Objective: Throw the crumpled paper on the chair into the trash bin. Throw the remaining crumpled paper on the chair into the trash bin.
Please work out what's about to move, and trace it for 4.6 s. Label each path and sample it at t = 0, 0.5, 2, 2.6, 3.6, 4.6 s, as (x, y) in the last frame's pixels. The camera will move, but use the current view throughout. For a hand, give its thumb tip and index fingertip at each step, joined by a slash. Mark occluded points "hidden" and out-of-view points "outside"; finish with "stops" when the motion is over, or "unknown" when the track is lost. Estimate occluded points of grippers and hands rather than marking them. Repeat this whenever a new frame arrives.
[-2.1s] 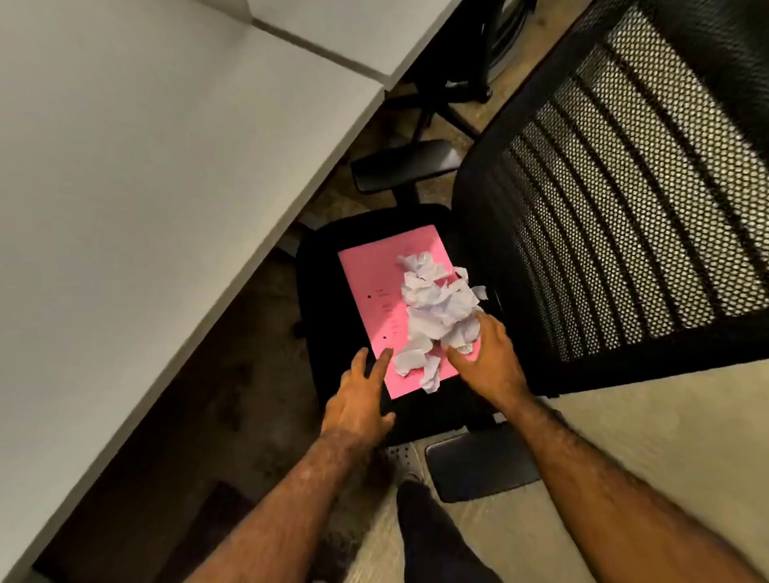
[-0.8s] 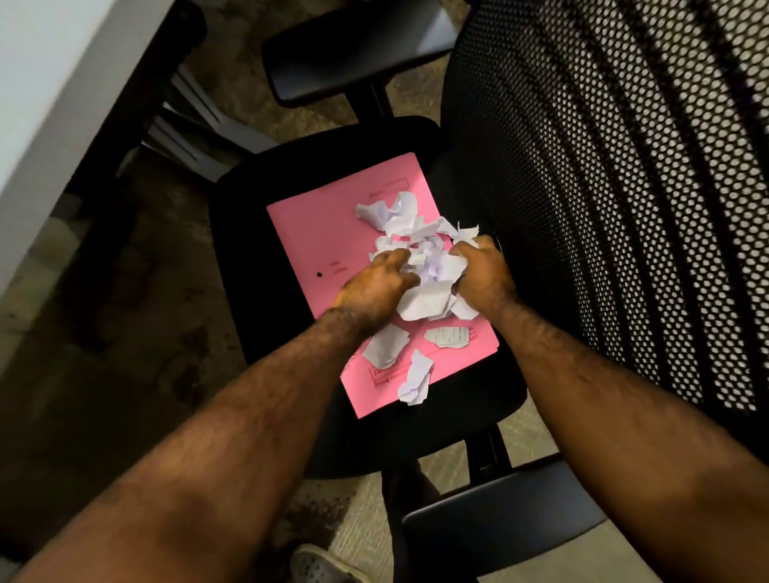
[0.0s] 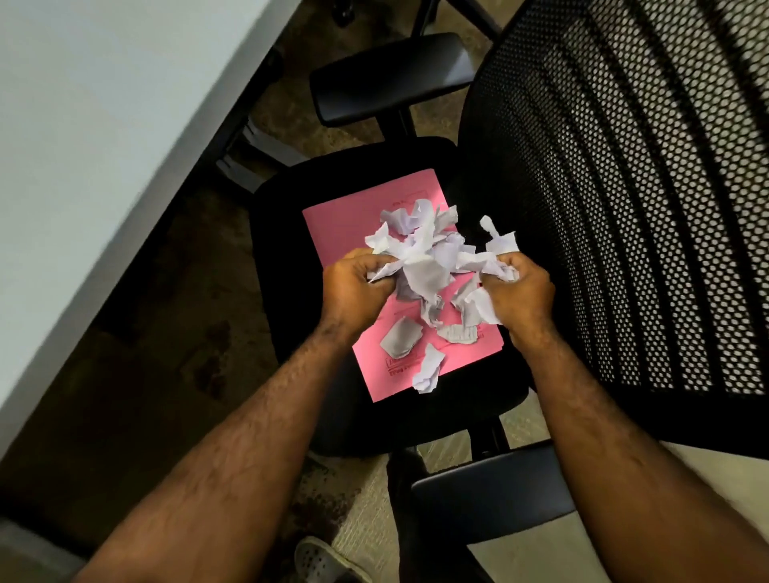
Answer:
crumpled white paper: (402, 260) (379, 276) outside outside hidden hidden
crumpled white paper: (487, 272) (486, 280) outside outside hidden hidden
left hand: (392, 278)/(394, 261) (380, 281)/(377, 270) outside outside outside (361, 413)/(346, 351)
right hand: (483, 276)/(487, 267) (474, 285)/(484, 273) outside outside outside (418, 386)/(473, 341)

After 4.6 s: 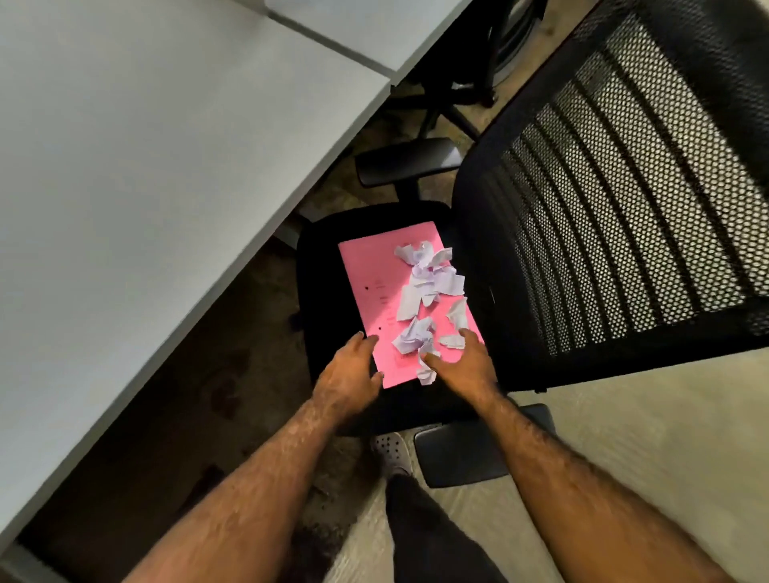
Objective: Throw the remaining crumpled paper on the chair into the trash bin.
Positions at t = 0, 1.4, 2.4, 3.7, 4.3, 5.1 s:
crumpled white paper: (412, 299) (420, 287) (353, 329) outside hidden hidden
crumpled white paper: (421, 343) (426, 322) (426, 327) outside hidden hidden
left hand: (381, 372)/(372, 330) (413, 310)/(417, 292) (362, 340)/(357, 332) outside outside outside
right hand: (422, 355)/(462, 331) (420, 320)/(436, 309) (415, 321)/(415, 311) outside outside outside/(170, 557)

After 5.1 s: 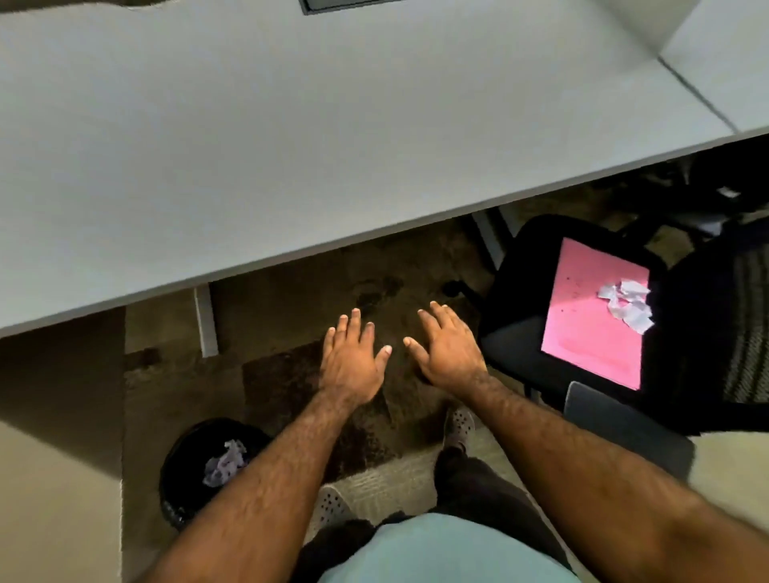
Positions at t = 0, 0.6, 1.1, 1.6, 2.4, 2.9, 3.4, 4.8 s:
crumpled white paper: (622, 292) (622, 292) (622, 292) (620, 295) (494, 291) (310, 367) (194, 473) hidden
crumpled white paper: (636, 315) (636, 315) (636, 315) (619, 317) (540, 310) (347, 359) (218, 457) hidden
left hand: (388, 344)/(369, 319) (570, 315)/(567, 282) (605, 312)/(632, 280) (610, 309)/(617, 297) (494, 302)/(495, 303) (309, 383)/(309, 386) (201, 481)/(204, 481) (347, 358)/(333, 340)
right hand: (406, 339)/(423, 311) (603, 313)/(624, 302) (624, 324)/(664, 309) (613, 318)/(629, 312) (547, 319)/(544, 310) (352, 370)/(348, 367) (226, 460)/(223, 452) (364, 352)/(374, 329)

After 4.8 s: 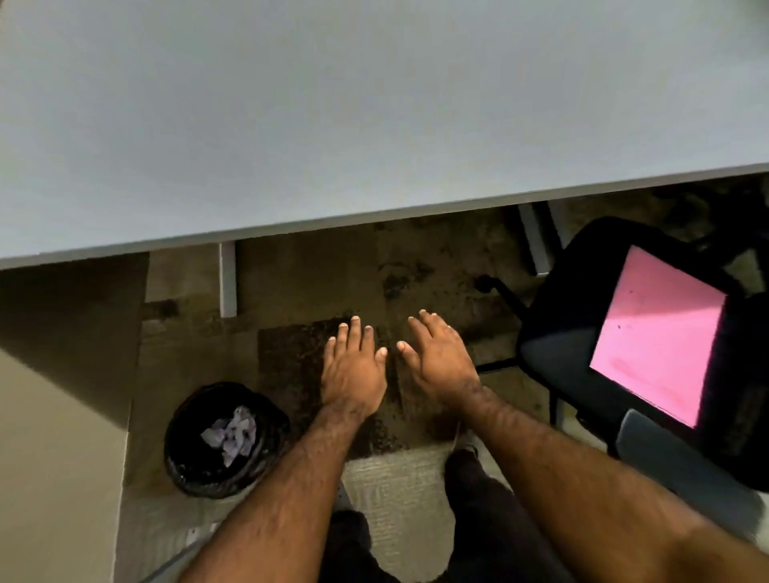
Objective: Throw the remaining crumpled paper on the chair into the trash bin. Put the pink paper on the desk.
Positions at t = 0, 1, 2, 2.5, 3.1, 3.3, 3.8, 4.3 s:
pink paper folder: (658, 333) (658, 333) (682, 343) outside (592, 158) (458, 94) outside outside
left hand: (382, 346)/(366, 323) (637, 349)/(637, 316) (643, 323)/(659, 309) (716, 336)/(755, 309) (490, 151)/(491, 122) (371, 102)/(350, 69) outside outside
right hand: (401, 342)/(413, 317) (668, 357)/(693, 356) (716, 395)/(726, 407) outside (675, 258)/(722, 207) (543, 167)/(585, 111) (406, 23)/outside outside

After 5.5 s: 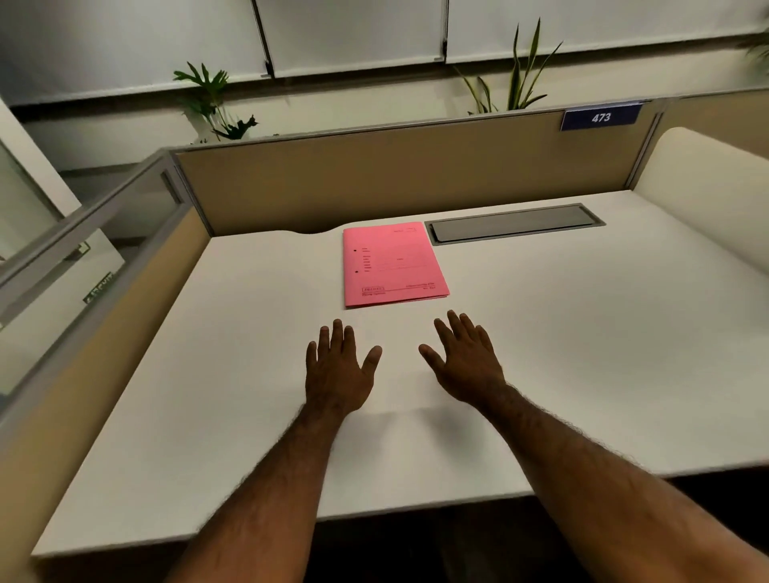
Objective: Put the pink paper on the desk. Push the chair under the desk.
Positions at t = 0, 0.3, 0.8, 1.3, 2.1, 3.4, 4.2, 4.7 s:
left hand: (374, 351)/(346, 329) (391, 425)/(355, 387) (480, 562)/(414, 486) outside unknown
right hand: (426, 350)/(441, 323) (450, 430)/(468, 385) (552, 566)/(552, 476) outside unknown

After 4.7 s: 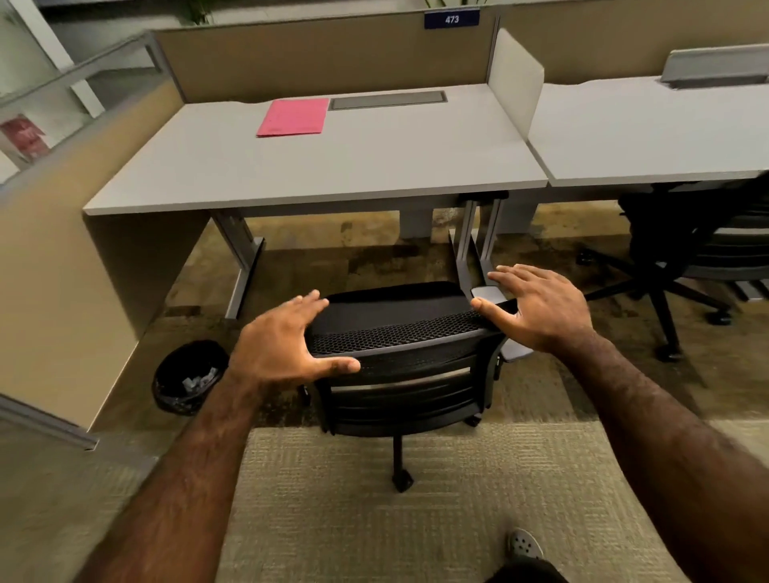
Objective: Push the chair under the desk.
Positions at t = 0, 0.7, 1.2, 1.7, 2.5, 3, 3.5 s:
black mesh office chair: (405, 373) (347, 313) (324, 250) (302, 225) (299, 203) stops
left hand: (354, 357)/(326, 300) (275, 269)/(259, 264) (233, 210)/(226, 223) (242, 176)/(236, 191) (250, 157)/(241, 163) stops
right hand: (476, 299)/(492, 270) (396, 255)/(416, 246) (349, 202)/(372, 206) (346, 170)/(368, 171) (340, 153)/(365, 150) (344, 151)/(365, 154) (346, 149)/(367, 156)

